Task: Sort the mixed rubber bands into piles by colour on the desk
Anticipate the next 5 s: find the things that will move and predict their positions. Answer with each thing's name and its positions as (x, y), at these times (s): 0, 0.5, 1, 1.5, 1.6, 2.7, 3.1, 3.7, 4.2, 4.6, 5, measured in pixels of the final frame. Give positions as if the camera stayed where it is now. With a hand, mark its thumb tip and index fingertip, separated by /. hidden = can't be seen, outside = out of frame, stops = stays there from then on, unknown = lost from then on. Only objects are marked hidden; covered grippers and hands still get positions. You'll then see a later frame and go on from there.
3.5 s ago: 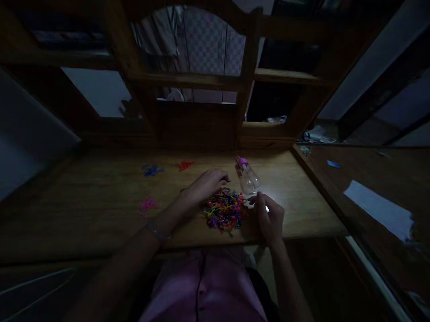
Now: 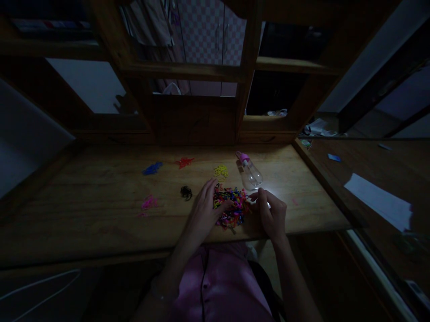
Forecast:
left hand: (228, 201)/(220, 182) (222, 192)/(225, 185) (225, 198)/(232, 193) (218, 198)/(227, 195) (216, 197)/(226, 195) (216, 223)/(213, 225) (213, 221)/(211, 224) (217, 191)/(217, 191) (232, 192)/(237, 195) (229, 195)/(230, 196) (225, 194)/(226, 193)
right hand: (260, 193)/(250, 198) (255, 194)/(248, 193) (247, 200)/(237, 191) (242, 204)/(235, 187) (240, 206)/(234, 187) (258, 198)/(248, 187) stops

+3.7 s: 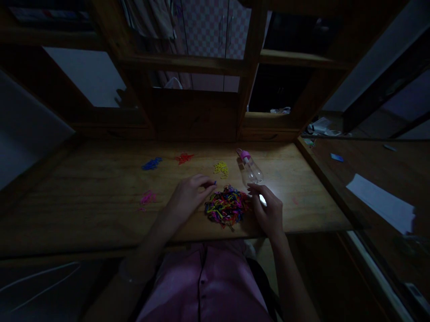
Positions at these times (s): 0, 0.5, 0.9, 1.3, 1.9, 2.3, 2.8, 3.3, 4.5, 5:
blue rubber band: hidden hidden hidden hidden hidden hidden (230, 188) (229, 187) (144, 162) hidden
left hand: (216, 188)/(216, 188) (231, 190)/(236, 193) (228, 192)/(230, 193) (225, 191)/(226, 190) (224, 191)/(228, 188) (227, 192)/(232, 192) (230, 193)/(231, 191) (230, 189)/(230, 190) (149, 165)/(146, 165) (166, 168)/(167, 166)

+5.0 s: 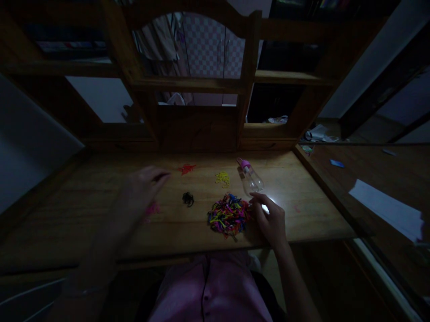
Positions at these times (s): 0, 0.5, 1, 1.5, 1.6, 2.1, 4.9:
left hand: (171, 180)/(171, 178) (213, 223)/(214, 214) (214, 221)/(213, 213) (211, 218)/(212, 215) (212, 218)/(212, 215) (211, 218)/(212, 214) (206, 217)/(207, 222)
right hand: (258, 205)/(251, 196) (257, 204)/(250, 196) (256, 204)/(250, 197) (256, 204)/(250, 196) (257, 204)/(250, 196) (256, 204)/(250, 196) (233, 195)/(237, 195)

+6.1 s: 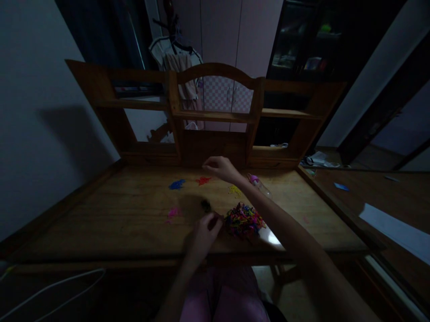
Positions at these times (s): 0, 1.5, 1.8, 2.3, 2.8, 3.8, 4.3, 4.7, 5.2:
left hand: (222, 219)/(223, 222) (236, 214)/(243, 211) (237, 210)/(238, 209) (209, 207)/(209, 204) (204, 205)/(206, 203) (237, 205)/(238, 206) (238, 203)/(237, 206) (239, 208)/(237, 213) (236, 210)/(236, 212)
right hand: (205, 169)/(203, 169) (271, 208)/(266, 205) (270, 209)/(266, 207) stops

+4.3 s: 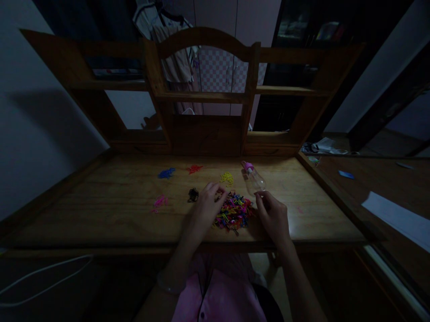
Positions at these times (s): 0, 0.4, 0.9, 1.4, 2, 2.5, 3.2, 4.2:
black rubber band: hidden hidden hidden hidden (220, 199) (240, 200) (239, 199) (192, 196)
left hand: (226, 192)/(225, 195) (226, 197)/(224, 202) (223, 199)/(224, 201) (218, 200)/(217, 201) (224, 201)/(218, 201) (239, 205)/(239, 204) (240, 203)/(238, 203) (192, 196)/(192, 197)
right hand: (259, 198)/(255, 197) (259, 198)/(256, 198) (259, 198)/(255, 198) (259, 198)/(256, 198) (258, 198)/(255, 197) (248, 207)/(241, 203) (248, 207)/(240, 202) (250, 210)/(248, 207)

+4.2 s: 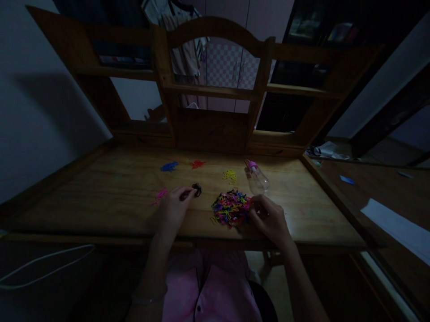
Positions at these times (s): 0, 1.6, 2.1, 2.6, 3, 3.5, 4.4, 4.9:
left hand: (195, 191)/(195, 192) (196, 199)/(197, 207) (198, 201)/(198, 208) (198, 197)/(198, 201) (231, 194)/(229, 192) (231, 191)/(230, 193) (192, 187)/(192, 187) (215, 203)/(218, 199)
right hand: (253, 209)/(251, 205) (251, 242)/(243, 233) unknown

